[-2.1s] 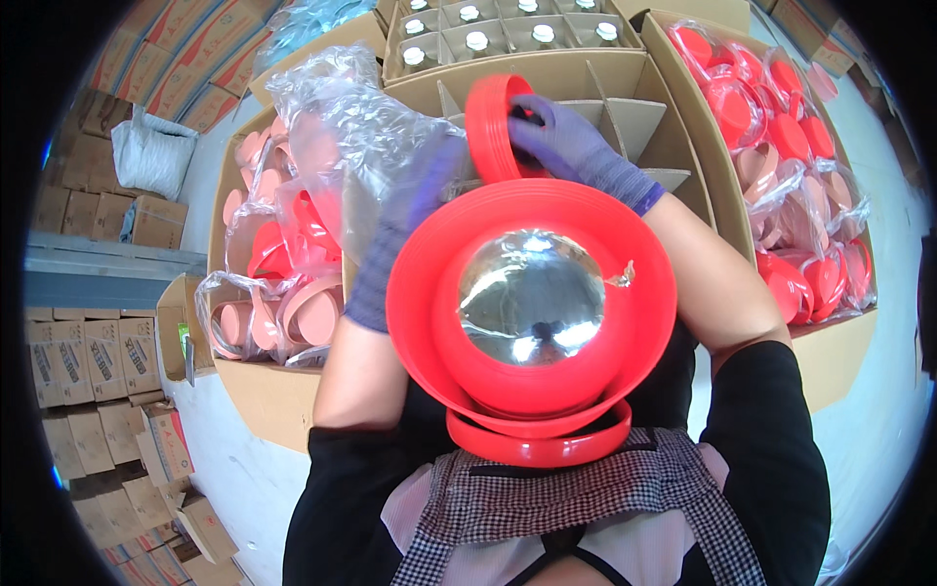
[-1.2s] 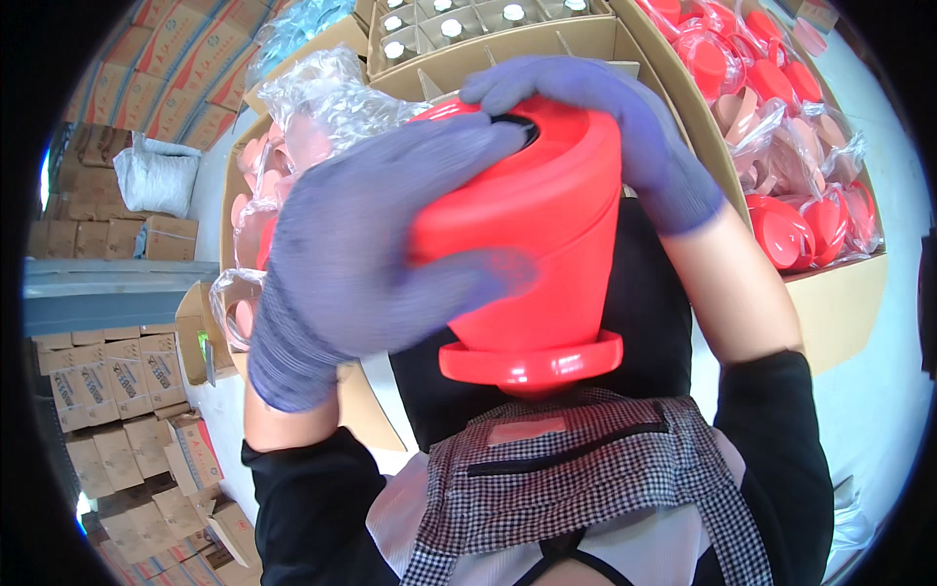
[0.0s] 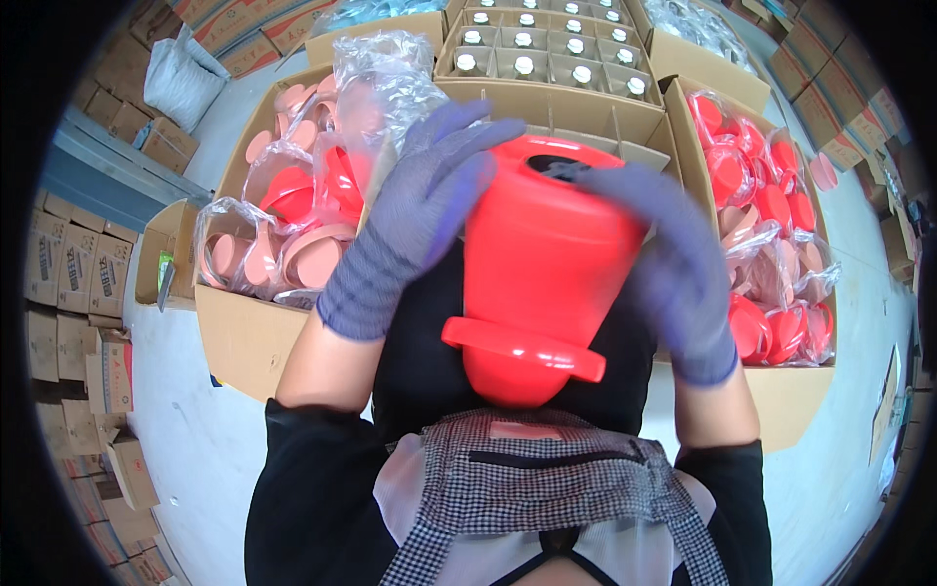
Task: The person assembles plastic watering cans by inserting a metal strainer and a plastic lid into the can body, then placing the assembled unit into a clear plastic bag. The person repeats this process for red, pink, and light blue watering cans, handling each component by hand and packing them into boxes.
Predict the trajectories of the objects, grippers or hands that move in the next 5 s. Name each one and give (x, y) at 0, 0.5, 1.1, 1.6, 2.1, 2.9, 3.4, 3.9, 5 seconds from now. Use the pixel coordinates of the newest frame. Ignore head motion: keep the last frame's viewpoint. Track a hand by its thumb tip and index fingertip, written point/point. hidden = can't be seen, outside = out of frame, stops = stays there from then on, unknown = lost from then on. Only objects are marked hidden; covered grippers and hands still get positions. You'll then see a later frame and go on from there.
red thermos shell: (542, 278) (556, 312) (562, 355) (577, 345) (574, 358) (548, 322) (548, 322) (548, 314) (379, 496)
red base cap with black center: (564, 176) (628, 214) (710, 290) (723, 280) (728, 303) (679, 273) (679, 273) (567, 192) hidden
clear plastic bag: (388, 95) (388, 95) (388, 95) (388, 95) (388, 95) (345, 131) (455, 175) (557, 332) outside
left hand: (539, 184)/(548, 128) (525, 206)/(546, 181) (599, 265)/(620, 260) (610, 276)/(629, 265) (619, 285)/(635, 270) (441, 146)/(434, 146) (416, 297)/(428, 284) (463, 453)/(475, 433) (442, 465)/(401, 351)
right hand: (644, 193)/(606, 150) (656, 223)/(625, 194) (619, 335)/(578, 312) (559, 332)/(569, 298) (660, 296)/(606, 331) (499, 149)/(535, 103) (641, 310)/(622, 285) (584, 387)/(569, 361) (408, 563)/(367, 490)

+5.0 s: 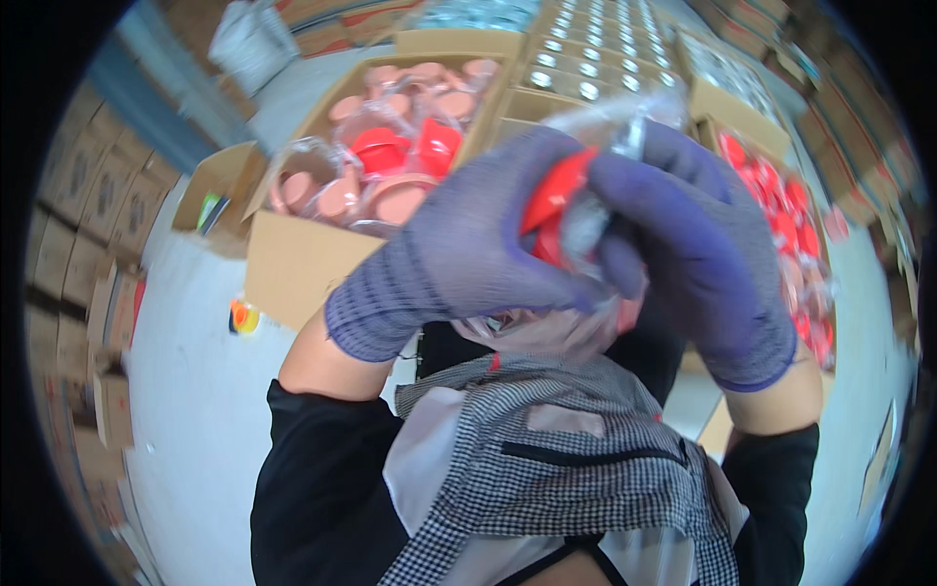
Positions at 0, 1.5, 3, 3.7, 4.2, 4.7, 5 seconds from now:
red thermos shell: (564, 234) (305, 116) (337, 147) stops
clear plastic bag: (586, 249) (299, 126) hidden hidden hidden hidden hidden
empty cardboard box with dividers: (534, 117) (577, 188) (632, 132) (800, 159) (853, 411) (853, 222) (870, 307)
left hand: (584, 259)/(578, 165) (269, 94)/(268, 83) (594, 215)/(587, 190) unknown
right hand: (619, 225)/(599, 172) (607, 260)/(608, 256) (544, 262)/(551, 248) (808, 316)/(797, 283) (897, 446)/(897, 414) (847, 303)/(837, 284) (827, 466)/(827, 425)

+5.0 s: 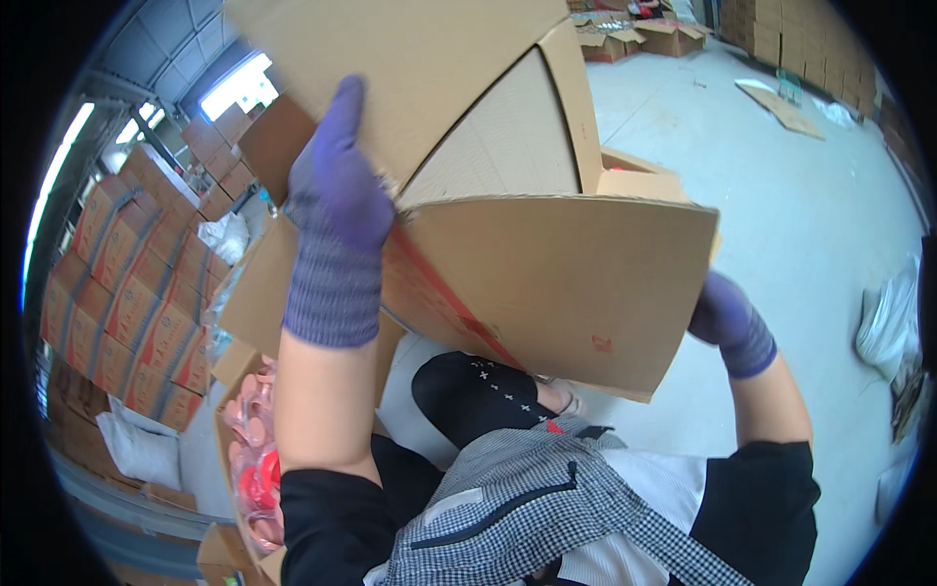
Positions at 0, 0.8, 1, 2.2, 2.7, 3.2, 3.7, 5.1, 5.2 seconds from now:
empty cardboard box with dividers: (483, 205) (471, 188) (488, 189) (410, 312) (410, 312) (410, 312) (570, 230) (802, 467) (802, 467)
flat cardboard sheet: (505, 146) (469, 138) (603, 79) (303, 402) (190, 478) (184, 446) hidden hidden hidden
left hand: (340, 90)/(361, 82) (341, 83)/(363, 85) (373, 81)/(366, 76) (332, 466)/(339, 455) (239, 529)/(241, 528) (247, 409)/(254, 398) (457, 257)/(471, 259) (434, 362)/(441, 363) (451, 381)/(454, 383)
right hand: (674, 266)/(633, 254) (488, 165)/(456, 121) (660, 154)/(644, 119) (478, 379)/(458, 367) (363, 425)/(325, 405) (575, 263)/(573, 224) (685, 287)/(684, 302) (658, 422)/(656, 426) (646, 415)/(644, 420)

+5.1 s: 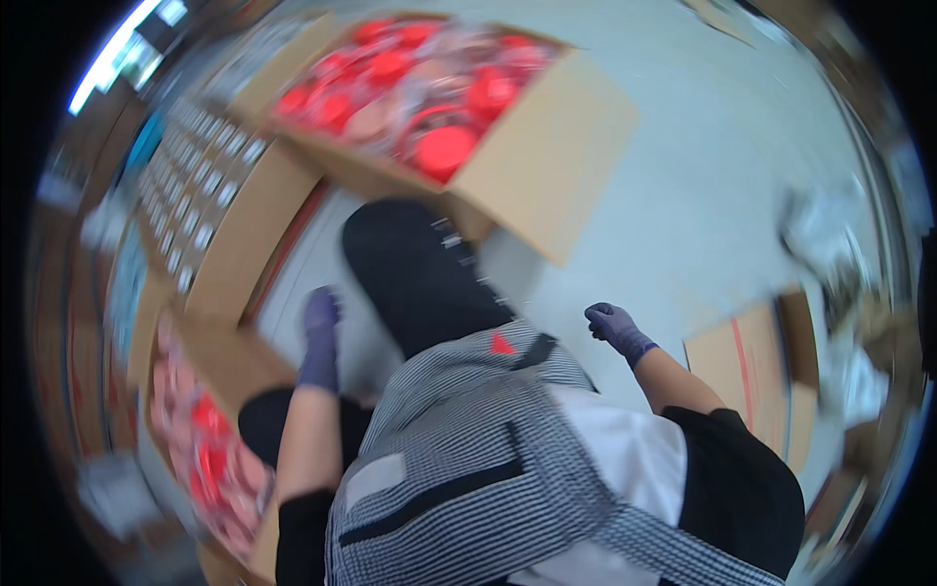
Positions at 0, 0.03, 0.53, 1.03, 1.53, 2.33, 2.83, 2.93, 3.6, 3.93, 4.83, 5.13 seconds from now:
carton of red and pink thermos shells: (425, 110) (425, 110) (420, 115) (442, 110) (455, 95) (476, 97) (479, 83) stops
carton of light blue thermos shells: (129, 293) (129, 293) (129, 293) (129, 293) (129, 293) (129, 293) (129, 293) (129, 293) (136, 282) (136, 287) (137, 321) (137, 321)
carton of white thermos shells: (263, 56) (263, 56) (263, 56) (263, 56) (263, 56) (263, 56) (263, 56) (263, 56) (260, 66) (267, 71) (284, 63) (284, 63)
left hand: (327, 288)/(337, 287) (351, 305)/(356, 305) (428, 345)/(424, 349) (370, 317)/(369, 322) (365, 311)/(365, 315) (292, 262)/(295, 268) (160, 250)/(163, 256) (159, 258)/(157, 265) (166, 277)/(165, 291) (172, 290)/(173, 305) (169, 382)/(168, 385) (180, 379)/(175, 384)
right hand: (591, 316)/(588, 320) (577, 310)/(574, 314) (449, 197)/(458, 181) (508, 218)/(528, 224) (403, 171)/(386, 134) (425, 178)/(414, 145) (275, 129)/(261, 114) (257, 123)/(249, 108) (255, 106)/(266, 100) (264, 115)/(286, 107) (260, 109)/(267, 99) (190, 195)/(181, 193)

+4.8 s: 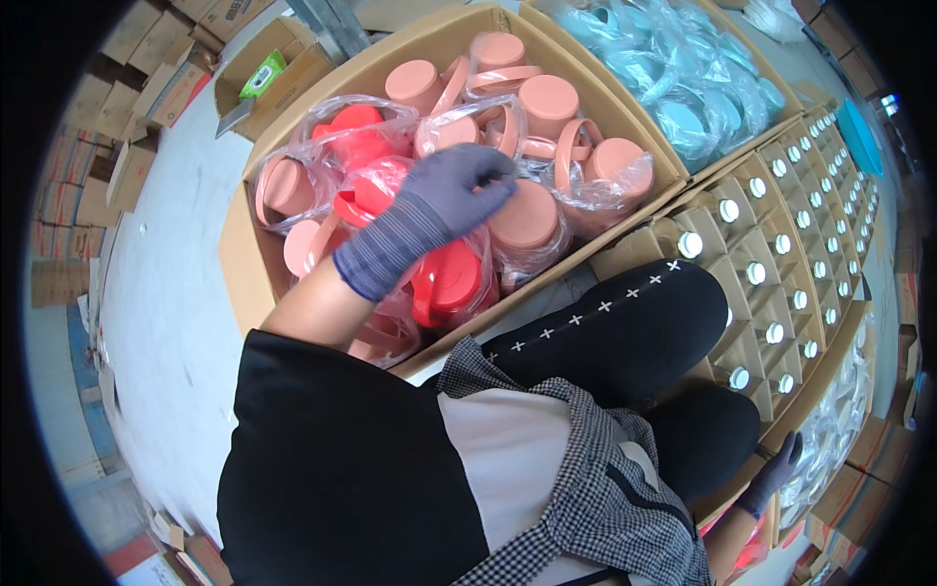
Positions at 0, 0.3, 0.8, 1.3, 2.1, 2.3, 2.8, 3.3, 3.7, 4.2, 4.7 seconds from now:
pink thermos shell: (548, 105) (548, 105) (548, 105) (564, 109) (517, 144) (488, 42) hidden (806, 311) (770, 415) (754, 433) (775, 440)
pink base cap with black center: hidden hidden hidden hidden hidden hidden (905, 314) (885, 375) (869, 409) (829, 420) (828, 427)
clear plastic bag: hidden hidden hidden (566, 132) (507, 216) (461, 134) (781, 240) (800, 242) stops
left hand: (523, 193)/(522, 173) (536, 163)/(535, 134) (526, 158)/(534, 138) (550, 107)/(561, 86) (489, 43)/(516, 9) unknown
right hand: (792, 435)/(798, 433) (770, 401)/(788, 377) (557, 221)/(538, 183) (588, 216)/(600, 192) (615, 174)/(617, 156) (650, 213)/(632, 189) (796, 311)/(795, 308) (809, 328)/(794, 301) (877, 359)/(870, 338) (809, 455)/(813, 438) (836, 423)/(854, 392)

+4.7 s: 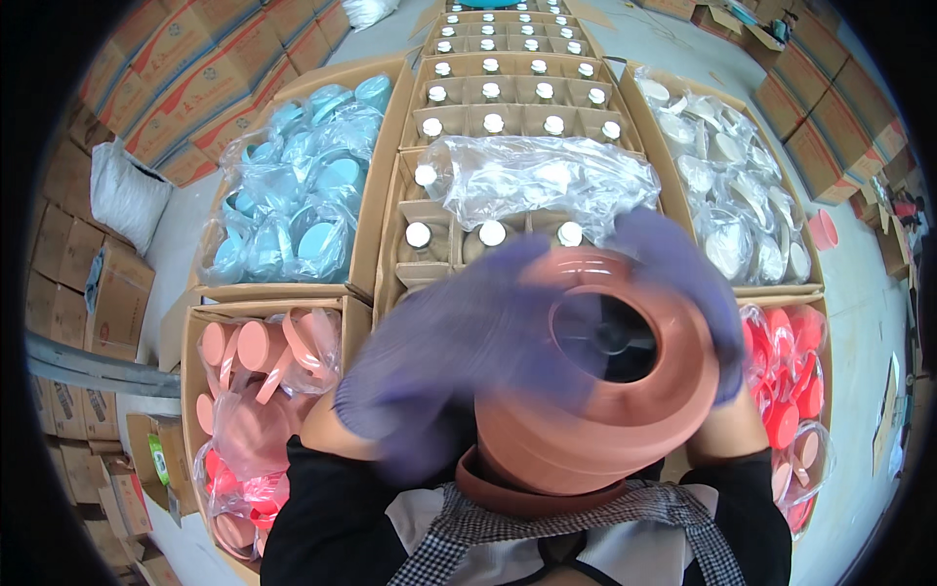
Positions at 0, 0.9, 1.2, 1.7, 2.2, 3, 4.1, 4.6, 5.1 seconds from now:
pink base cap with black center: (603, 344) (573, 148) (607, 158) (578, 184) (546, 304) hidden hidden hidden (492, 130)
silver glass liner: (422, 245) (422, 245) (422, 245) (426, 285) (430, 310) (782, 312) (576, 354) (575, 357) (568, 353)
left hand: (541, 317)/(561, 256) (530, 125)/(556, 123) (602, 221)/(579, 141) (579, 242)/(575, 150) (438, 319)/(427, 288) (612, 464)/(591, 165) (519, 385)/(627, 294) (504, 373)/(558, 282) (376, 173)/(423, 125)
right hand: (648, 280)/(633, 216) (569, 179)/(570, 103) (591, 146)/(581, 120) (599, 173)/(607, 116) (560, 277)/(553, 200) (879, 201)/(792, 78) (696, 319)/(682, 276) (582, 289)/(575, 256) (663, 178)/(618, 165)

